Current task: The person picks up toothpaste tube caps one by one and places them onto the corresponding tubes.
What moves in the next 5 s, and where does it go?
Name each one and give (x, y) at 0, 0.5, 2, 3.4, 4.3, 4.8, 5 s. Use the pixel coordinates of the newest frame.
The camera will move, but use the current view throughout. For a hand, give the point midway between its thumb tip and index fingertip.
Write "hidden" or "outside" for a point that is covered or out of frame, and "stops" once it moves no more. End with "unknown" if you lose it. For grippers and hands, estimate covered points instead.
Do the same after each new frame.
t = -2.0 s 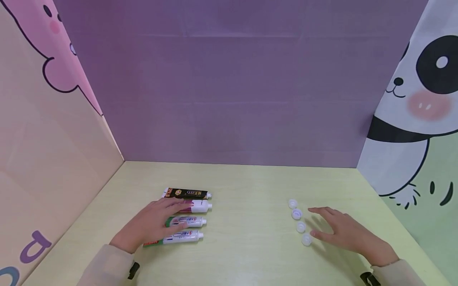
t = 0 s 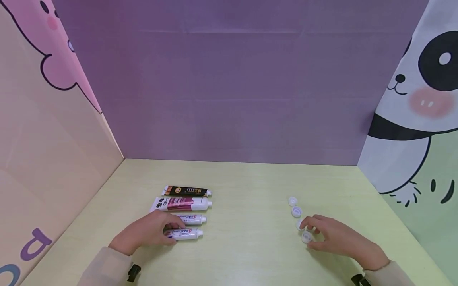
green and white toothpaste tube: (176, 234) (178, 230) (197, 224) (214, 224) (225, 225) (229, 226) (230, 227)
white toothpaste cap: (306, 237) (307, 237) (297, 229) (273, 226) (266, 227) (261, 228) (259, 228)
left hand: (177, 234) (176, 229) (194, 224) (211, 223) (222, 224) (226, 225) (227, 225)
right hand: (296, 236) (297, 237) (287, 229) (267, 225) (261, 226) (256, 228) (254, 228)

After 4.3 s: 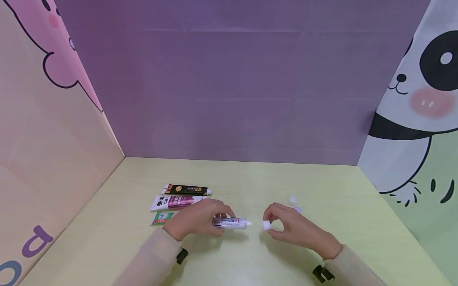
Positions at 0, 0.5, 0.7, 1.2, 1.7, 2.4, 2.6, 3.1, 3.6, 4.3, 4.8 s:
right hand: (261, 224) (256, 226) (254, 227) (253, 227) (250, 224) (250, 219) (250, 220) (252, 225) stops

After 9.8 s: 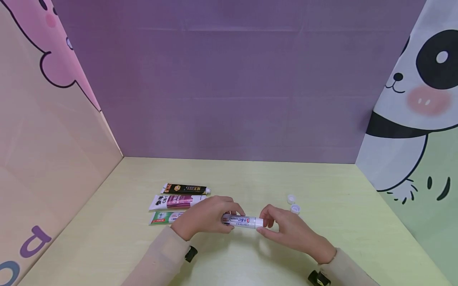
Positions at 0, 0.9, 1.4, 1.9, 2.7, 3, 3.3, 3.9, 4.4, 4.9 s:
green and white toothpaste tube: (233, 221) (234, 220) (235, 217) (238, 215) (243, 218) (243, 223) (244, 228) (244, 233) stops
white toothpaste cap: (260, 223) (260, 223) (261, 219) (268, 217) (272, 219) (272, 224) (273, 229) (272, 233) stops
left hand: (232, 219) (233, 219) (233, 217) (222, 215) (216, 218) (217, 223) (218, 227) (219, 233) (219, 234) (220, 230)
right hand: (253, 223) (249, 221) (251, 222) (257, 220) (261, 220) (261, 225) (261, 231) stops

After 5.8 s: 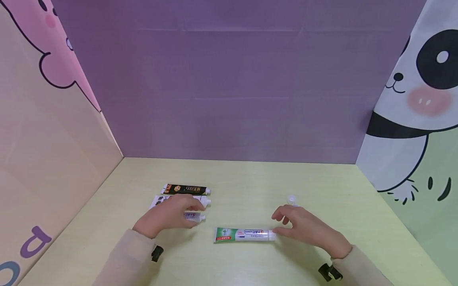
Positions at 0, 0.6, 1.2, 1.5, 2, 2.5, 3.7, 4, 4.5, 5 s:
green and white toothpaste tube: (189, 216) (189, 216) (182, 217) (183, 216) (183, 214) (191, 214) (204, 213) (207, 213) (214, 214) (220, 214)
white toothpaste cap: hidden (299, 220) (299, 220) (299, 220) (299, 220) (299, 221) (295, 220) (290, 218) (283, 216) (277, 214)
left hand: (194, 215) (184, 216) (181, 217) (181, 215) (183, 213) (189, 212) (202, 212) (205, 212) (212, 213) (218, 214)
right hand: (267, 223) (276, 218) (284, 217) (286, 217) (287, 219) (289, 221) (286, 218) (282, 218) (275, 215) (269, 214)

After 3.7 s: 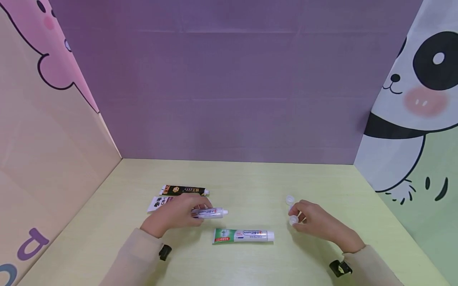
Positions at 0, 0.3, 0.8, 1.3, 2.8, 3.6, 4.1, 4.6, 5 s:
green and white toothpaste tube: (203, 214) (206, 214) (213, 215) (219, 215) (234, 218) stops
white toothpaste cap: (293, 220) (289, 218) (282, 217) (276, 215) (261, 219) stops
left hand: (200, 213) (204, 213) (211, 214) (217, 215) (231, 218) stops
right hand: (284, 219) (281, 218) (274, 216) (268, 215) (256, 218) (253, 216) (256, 215) (253, 210) (253, 217)

